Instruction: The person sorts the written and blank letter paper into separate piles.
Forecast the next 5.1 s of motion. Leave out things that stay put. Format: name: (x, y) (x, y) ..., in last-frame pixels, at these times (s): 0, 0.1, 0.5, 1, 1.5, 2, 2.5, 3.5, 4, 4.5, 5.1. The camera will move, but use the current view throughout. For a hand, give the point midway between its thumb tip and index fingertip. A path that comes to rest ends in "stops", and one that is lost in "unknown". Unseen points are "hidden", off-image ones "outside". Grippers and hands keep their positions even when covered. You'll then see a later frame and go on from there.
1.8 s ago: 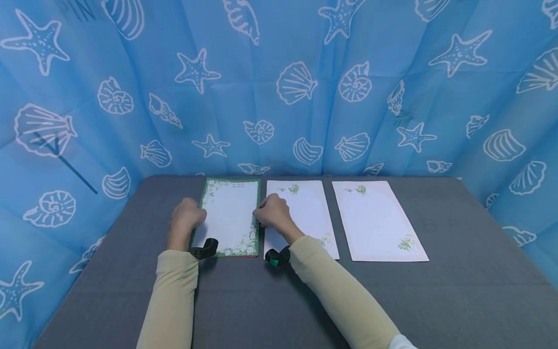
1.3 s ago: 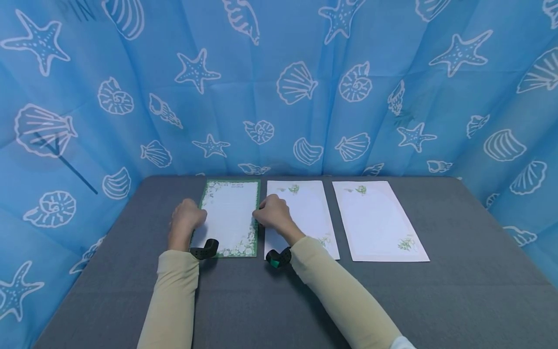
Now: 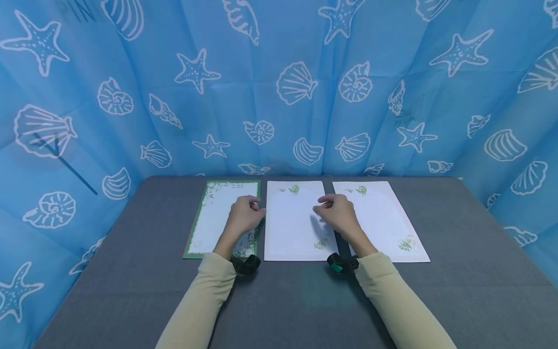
white floral letter paper: (298, 219) (298, 219) (298, 219) (298, 220) (298, 219) (299, 219) (304, 216) (335, 204) (356, 205) (371, 213) (375, 219)
left hand: (268, 205) (271, 206) (274, 209) (274, 212) (273, 211) (276, 207) (279, 205) (309, 198) (330, 200) (344, 206) (346, 219)
right hand: (322, 205) (326, 204) (333, 205) (334, 210) (333, 210) (332, 206) (337, 202) (372, 192) (393, 193) (409, 198) (412, 205)

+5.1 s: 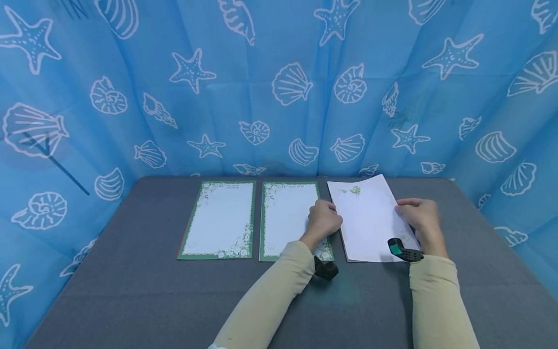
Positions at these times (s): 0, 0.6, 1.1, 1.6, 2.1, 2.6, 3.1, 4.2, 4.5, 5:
left hand: (342, 219) (342, 221) (344, 212) (328, 204) (300, 200) (280, 201) (273, 206) stops
right hand: (405, 205) (405, 213) (405, 213) (389, 206) (369, 203) (347, 206) (332, 209) (325, 214) (325, 212) (327, 210)

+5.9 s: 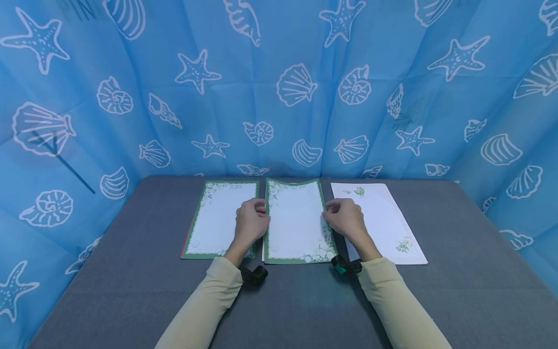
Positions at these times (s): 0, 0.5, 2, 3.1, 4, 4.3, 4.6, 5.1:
green-bordered letter paper: (296, 220) (296, 218) (241, 211) (227, 218) stops
left hand: (272, 207) (272, 207) (215, 201) (202, 216) (205, 213) (226, 201) (251, 201) (272, 210)
right hand: (331, 209) (330, 206) (277, 203) (263, 214) (268, 210) (281, 207) (298, 206) (322, 205)

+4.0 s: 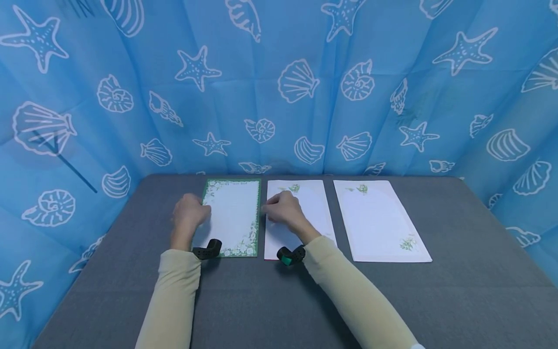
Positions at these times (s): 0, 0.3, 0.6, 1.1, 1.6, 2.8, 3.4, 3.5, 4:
white floral letter paper: (300, 217) (300, 217) (300, 217) (300, 217) (300, 217) (299, 218) (301, 211) (304, 210) (323, 204)
left hand: (207, 212) (228, 199) (253, 199) (274, 208) (275, 211) (276, 210) (275, 205) (277, 204) (296, 199)
right hand: (270, 208) (283, 205) (300, 204) (325, 203) (332, 204) (333, 205) (338, 199) (340, 199) (360, 193)

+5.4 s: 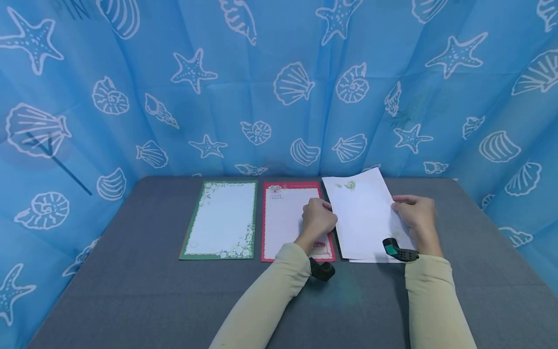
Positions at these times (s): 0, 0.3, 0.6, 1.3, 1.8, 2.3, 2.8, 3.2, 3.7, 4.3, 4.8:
left hand: (338, 213) (340, 216) (340, 217) (345, 215) (346, 215) (341, 211) (315, 209) (291, 206) (273, 205) (268, 208) (270, 213)
right hand: (402, 202) (404, 207) (404, 211) (404, 215) (404, 214) (401, 208) (382, 203) (365, 202) (344, 205) (328, 211) (327, 213)

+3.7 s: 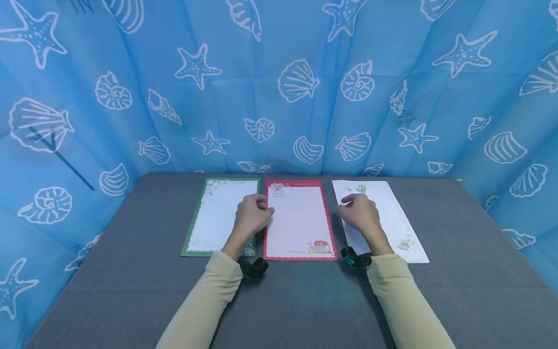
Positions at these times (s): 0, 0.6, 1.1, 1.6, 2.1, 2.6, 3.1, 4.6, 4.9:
red-bordered letter paper: (297, 219) (297, 219) (297, 218) (297, 218) (298, 218) (298, 207) (295, 200) (247, 210) (240, 213)
left hand: (276, 203) (271, 207) (272, 211) (274, 211) (273, 209) (272, 203) (268, 198) (222, 202) (213, 202)
right hand: (347, 205) (330, 210) (329, 212) (330, 212) (332, 207) (335, 199) (335, 193) (283, 200) (275, 202)

